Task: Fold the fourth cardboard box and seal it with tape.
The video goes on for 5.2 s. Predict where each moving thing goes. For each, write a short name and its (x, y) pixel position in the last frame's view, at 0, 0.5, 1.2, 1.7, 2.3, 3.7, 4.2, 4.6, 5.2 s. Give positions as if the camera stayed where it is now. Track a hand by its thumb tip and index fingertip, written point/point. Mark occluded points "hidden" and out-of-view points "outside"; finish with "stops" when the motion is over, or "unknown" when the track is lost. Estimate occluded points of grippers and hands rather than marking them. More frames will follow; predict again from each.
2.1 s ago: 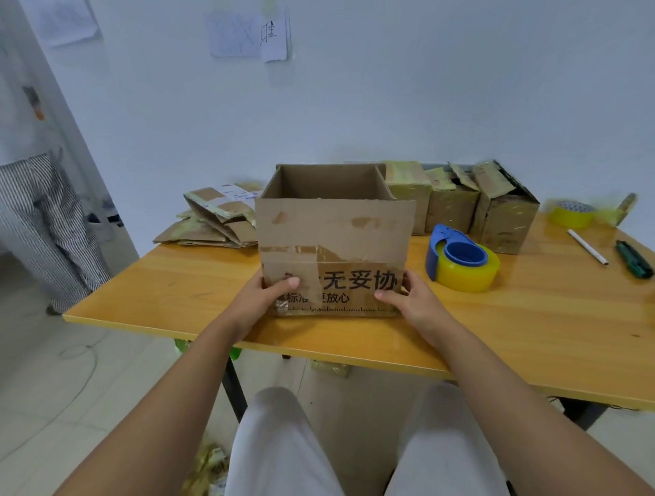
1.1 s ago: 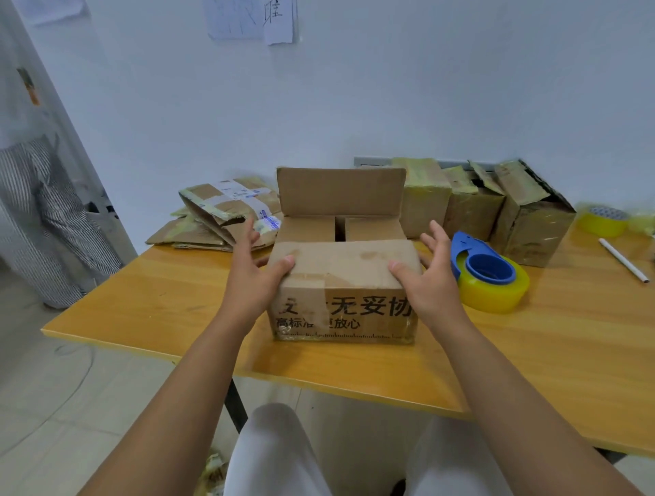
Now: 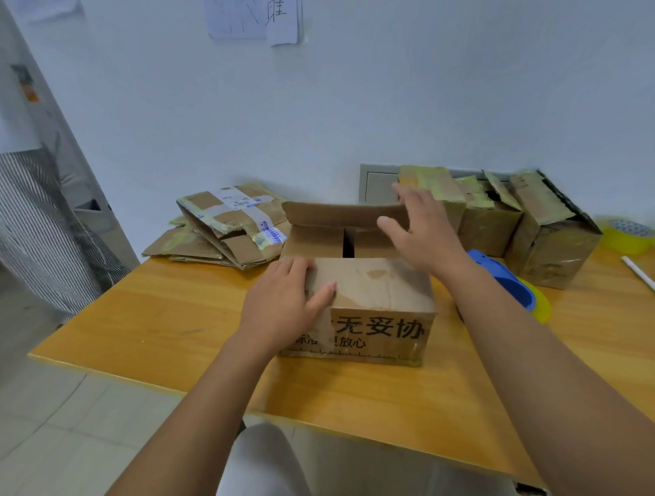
blue tape dispenser with yellowish tape roll: (510, 287) (510, 287) (510, 287) (502, 290) (468, 215) (367, 224) (369, 224) (371, 225) (365, 227)
left hand: (334, 278)/(315, 255) (349, 271)/(343, 235) (368, 270)/(360, 243) (373, 269)/(362, 242) (374, 268)/(361, 243) (308, 254)/(310, 236) (307, 187)/(323, 202) (313, 212)/(321, 209) (308, 226)/(315, 222)
right hand: (381, 216)/(395, 182) (367, 283)/(382, 252) (380, 280)/(390, 246) (450, 300)/(483, 280) (460, 236)/(468, 200) (374, 214)/(376, 178) (385, 202)/(377, 179) (388, 205)/(380, 179) (376, 211)/(372, 178)

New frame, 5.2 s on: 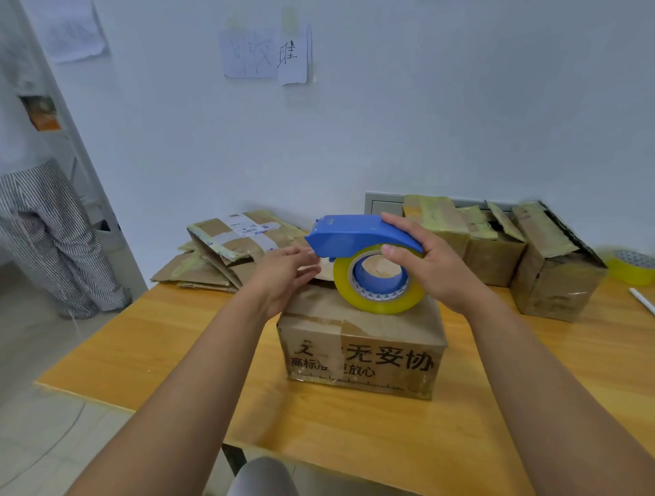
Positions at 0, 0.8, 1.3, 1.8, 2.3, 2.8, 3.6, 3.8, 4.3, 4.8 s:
blue tape dispenser with yellowish tape roll: (372, 262) (367, 253) (359, 253) (371, 255) (366, 258) (362, 258) (361, 257) (365, 255) (401, 258) (398, 255)
left hand: (315, 258)/(322, 255) (311, 263)/(320, 258) (291, 256)/(297, 258) (283, 279)/(288, 280) (298, 295)/(303, 292) (281, 268)/(288, 277) (327, 305)/(310, 264) (331, 295)/(315, 258) (337, 296)/(322, 262) (337, 288)/(333, 259)
right hand: (383, 248)/(378, 215) (377, 243)/(373, 214) (372, 230)/(365, 216) (382, 226)/(371, 215) (377, 230)/(369, 215) (376, 229)/(369, 214) (374, 226)/(369, 211) (378, 224)/(370, 209) (397, 232)/(384, 214) (389, 224)/(381, 214)

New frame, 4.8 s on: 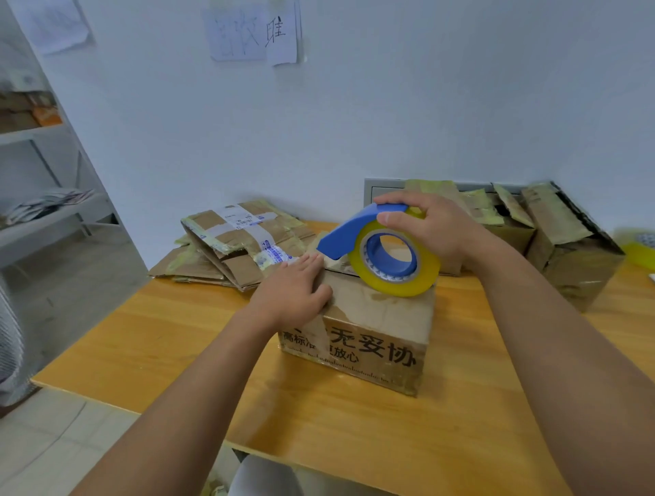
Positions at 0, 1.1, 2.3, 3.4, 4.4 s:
cardboard box with black Chinese print: (353, 320) (358, 317) (361, 316) (364, 307) (378, 309)
blue tape dispenser with yellowish tape roll: (385, 248) (399, 251) (437, 257) (476, 293) (499, 335)
left hand: (328, 282)/(324, 251) (338, 278)/(342, 257) (348, 275)/(355, 255) (386, 290)/(386, 270) (421, 311)/(421, 274)
right hand: (379, 214)/(371, 202) (388, 218)/(382, 203) (424, 215)/(415, 209) (473, 253)/(465, 241) (513, 319)/(516, 298)

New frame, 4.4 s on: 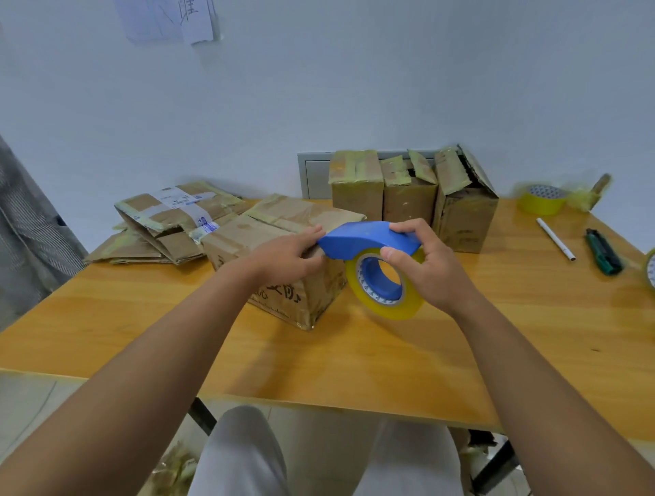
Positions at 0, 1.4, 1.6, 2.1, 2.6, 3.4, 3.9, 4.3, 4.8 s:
cardboard box with black Chinese print: (285, 258) (299, 271) (295, 271) (288, 267) (271, 257) (241, 245) (251, 248) (256, 246) (246, 245)
blue tape dispenser with yellowish tape roll: (377, 265) (389, 308) (390, 309) (400, 274) (328, 216) (300, 208) (297, 207) stops
left hand: (324, 257)/(327, 227) (339, 261)/(322, 239) (336, 262)/(321, 239) (285, 274)/(294, 240) (297, 288)/(280, 244) (282, 256)/(280, 244) (289, 282)/(280, 246) (290, 283)/(285, 235) (264, 226)/(275, 225)
right hand: (385, 249)/(389, 233) (370, 274)/(384, 265) (371, 273)/(387, 271) (403, 242)/(422, 219) (327, 191)/(352, 164) (299, 180)/(319, 159) (302, 183)/(320, 154) (305, 181)/(323, 156) (302, 178)/(315, 158)

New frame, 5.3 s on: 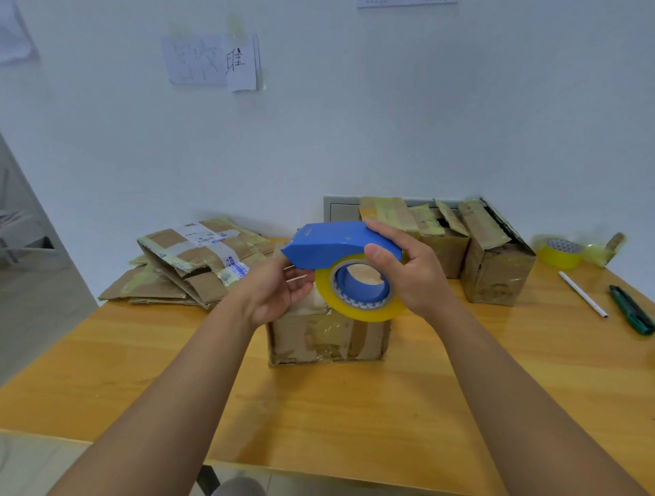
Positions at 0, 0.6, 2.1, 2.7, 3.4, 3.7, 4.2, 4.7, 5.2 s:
cardboard box with black Chinese print: (327, 315) (327, 315) (327, 315) (327, 315) (327, 315) (288, 315) (289, 309) (301, 305) (307, 300)
blue tape dispenser with yellowish tape roll: (352, 269) (359, 266) (402, 272) (362, 276) (343, 281) (345, 281) (337, 278) (379, 286) (385, 290)
left hand: (303, 252)/(314, 255) (293, 250)/(315, 259) (317, 262)/(325, 273) (250, 275)/(255, 283) (250, 294)/(252, 300) (246, 288)/(232, 271) (278, 300)/(281, 281) (276, 307)/(279, 290) (321, 308)/(306, 292)
right hand: (370, 247)/(366, 221) (382, 241)/(375, 221) (414, 252)/(410, 228) (359, 244)/(353, 225) (326, 251)/(322, 233) (326, 252)/(322, 233) (317, 249)/(317, 230) (364, 254)/(358, 237) (373, 260)/(368, 242)

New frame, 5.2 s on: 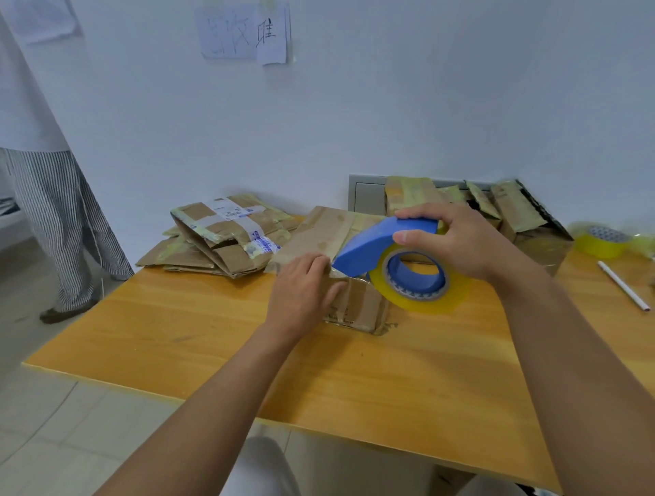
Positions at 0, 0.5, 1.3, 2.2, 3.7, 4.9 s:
blue tape dispenser with yellowish tape roll: (407, 264) (430, 277) (434, 289) (462, 319) (436, 298) (433, 295)
left hand: (342, 282)/(328, 266) (333, 278)/(321, 270) (358, 287)/(347, 267) (382, 299)/(377, 278) (388, 298)/(378, 277) (377, 272)/(374, 271)
right hand: (397, 233)/(392, 215) (424, 247)/(416, 228) (442, 273)/(433, 248) (472, 305)/(464, 279) (435, 277)/(450, 260) (432, 278)/(449, 262)

